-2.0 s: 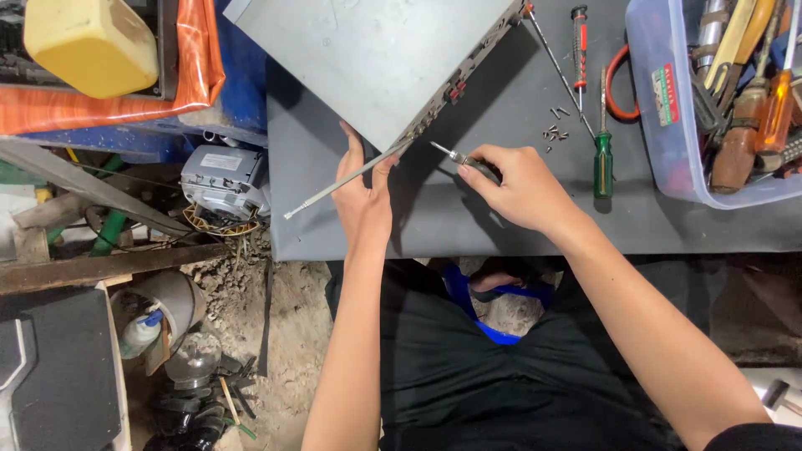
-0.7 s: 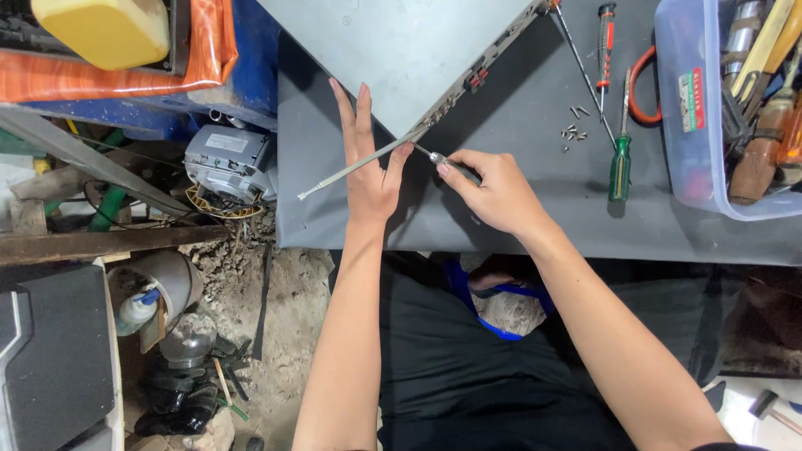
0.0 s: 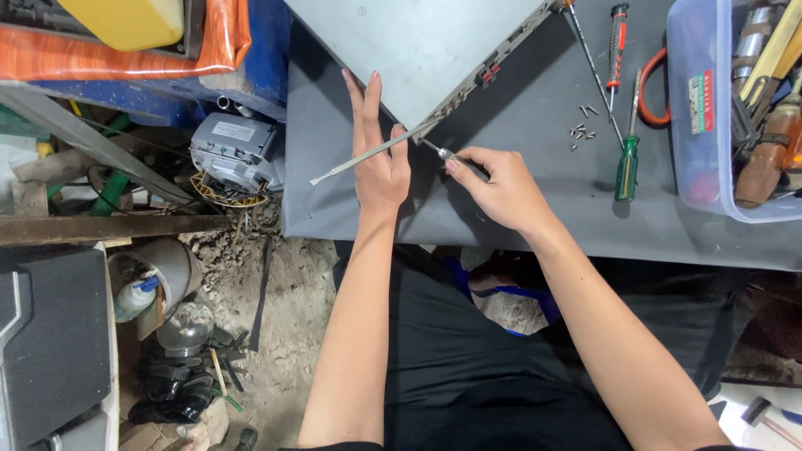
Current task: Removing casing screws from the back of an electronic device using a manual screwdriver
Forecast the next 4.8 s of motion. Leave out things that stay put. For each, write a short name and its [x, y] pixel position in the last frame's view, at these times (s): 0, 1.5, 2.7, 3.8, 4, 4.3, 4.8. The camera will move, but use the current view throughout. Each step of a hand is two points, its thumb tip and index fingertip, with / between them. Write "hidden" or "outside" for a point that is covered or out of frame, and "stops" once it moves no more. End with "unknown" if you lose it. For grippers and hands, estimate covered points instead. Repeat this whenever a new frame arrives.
right hand: [450, 163]/[449, 177] [451, 151]/[453, 175] [444, 161]/[455, 192] [457, 143]/[447, 196] [451, 157]/[458, 190] [442, 168]/[457, 178] [451, 152]/[448, 183]

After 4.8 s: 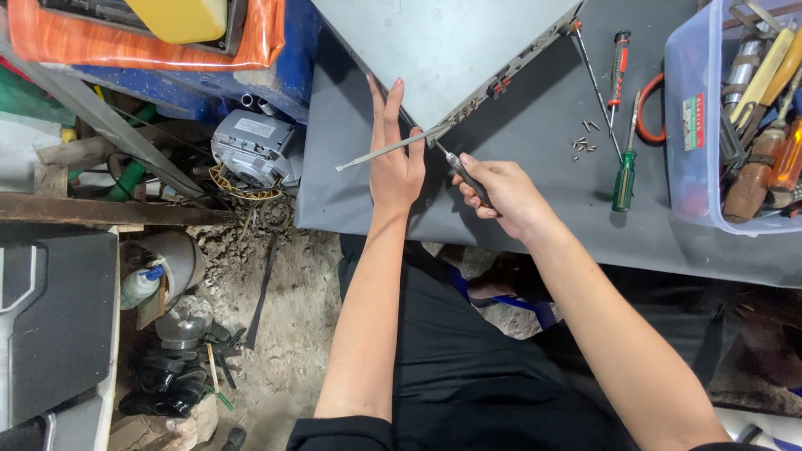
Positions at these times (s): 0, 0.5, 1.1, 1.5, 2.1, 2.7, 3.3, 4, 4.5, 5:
right hand: [461, 155]/[456, 184] [463, 152]/[447, 185] [456, 156]/[445, 193] [450, 167]/[456, 182] [447, 171]/[463, 177] [456, 165]/[457, 191] [456, 166]/[454, 181] [458, 164]/[454, 181] [456, 157]/[446, 184] [451, 169]/[475, 193]

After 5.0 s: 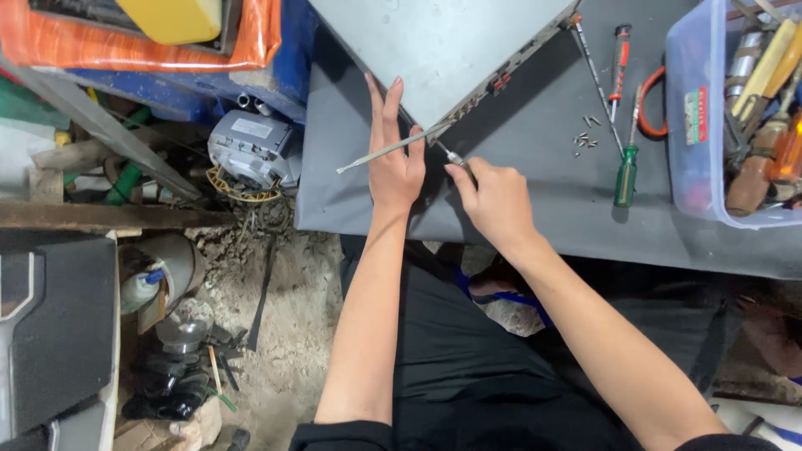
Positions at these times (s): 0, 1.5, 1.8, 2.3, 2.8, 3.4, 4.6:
black and orange screwdriver: [461, 165] [462, 169] [458, 174] [467, 167] [461, 172] [479, 156] [465, 140]
right hand: [452, 168]/[476, 191] [459, 170]/[467, 173] [471, 158]/[446, 188] [458, 170]/[468, 176] [465, 167]/[456, 188] [456, 159]/[460, 168] [443, 133]/[441, 149]

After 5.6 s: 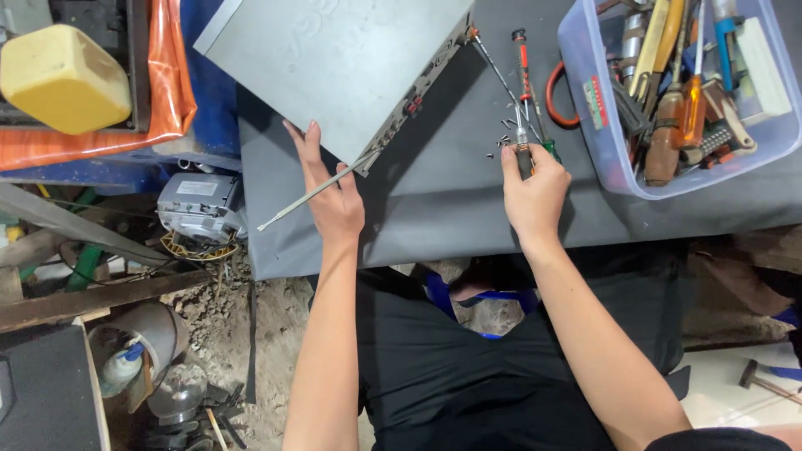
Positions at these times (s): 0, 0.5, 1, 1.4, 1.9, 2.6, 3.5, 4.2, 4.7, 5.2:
black and orange screwdriver: [523, 148] [494, 163] [422, 181] [416, 172] stops
left hand: [341, 161]/[315, 121] [349, 160]/[315, 120] [349, 163]/[314, 122] [347, 163]/[312, 122] [347, 163]/[311, 122] [374, 168]/[312, 123] [305, 175]/[299, 137] [342, 171]/[315, 144] [374, 168]/[326, 122] [308, 180]/[298, 146]
right hand: [508, 150]/[509, 154] [481, 165]/[483, 170] [422, 183]/[420, 186] [414, 174]/[412, 182] [414, 173]/[410, 180] [410, 165]/[404, 188] [412, 172]/[420, 202] [411, 171]/[422, 193] [410, 171]/[425, 191] [410, 173]/[418, 188]

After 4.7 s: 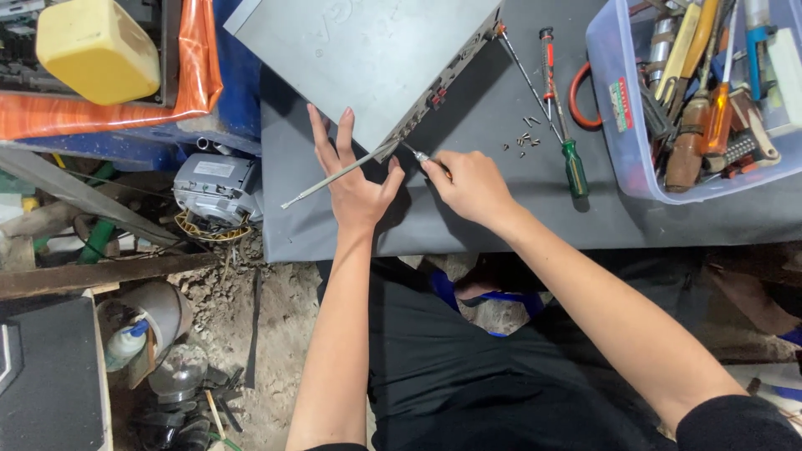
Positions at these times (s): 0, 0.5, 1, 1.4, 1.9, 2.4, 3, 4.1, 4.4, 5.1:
left hand: [392, 157]/[350, 107] [327, 164]/[320, 130] [344, 139]/[319, 113] [345, 141]/[319, 116] [356, 139]/[310, 108] [356, 141]/[310, 110] [356, 137]/[309, 107] [356, 138]/[311, 109] [353, 134]/[310, 113] [340, 73]/[322, 103]
right hand: [428, 162]/[441, 184] [428, 164]/[434, 181] [426, 167]/[433, 181] [425, 169]/[441, 183] [423, 152]/[422, 178] [428, 162]/[438, 185] [421, 170]/[415, 190] [427, 170]/[435, 196] [422, 165]/[422, 195] [425, 168]/[426, 200]

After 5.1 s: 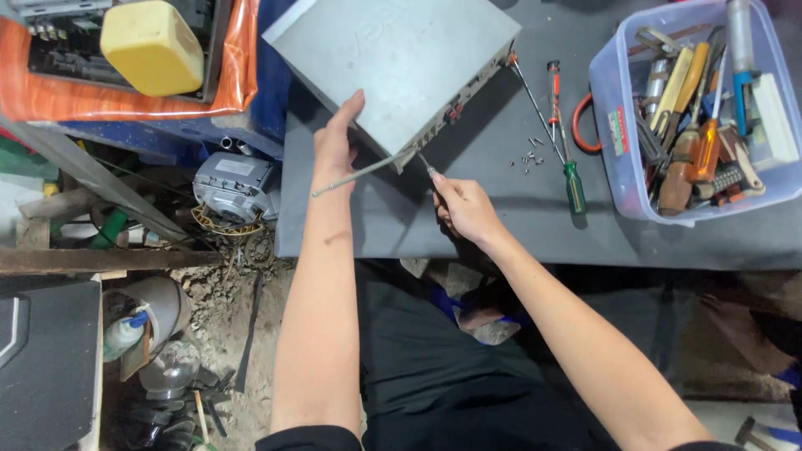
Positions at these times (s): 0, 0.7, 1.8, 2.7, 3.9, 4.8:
black and orange screwdriver: [437, 182] [444, 177] stops
left hand: [369, 83]/[346, 111] [378, 113]/[361, 120] [366, 100]/[366, 121] [366, 102]/[365, 121] [366, 101]/[369, 120] [368, 114]/[371, 108]
right hand: [436, 177]/[434, 207] [443, 173]/[440, 202] [442, 160]/[448, 189] [441, 176]/[461, 187] [442, 161]/[448, 186] [449, 152]/[436, 186]

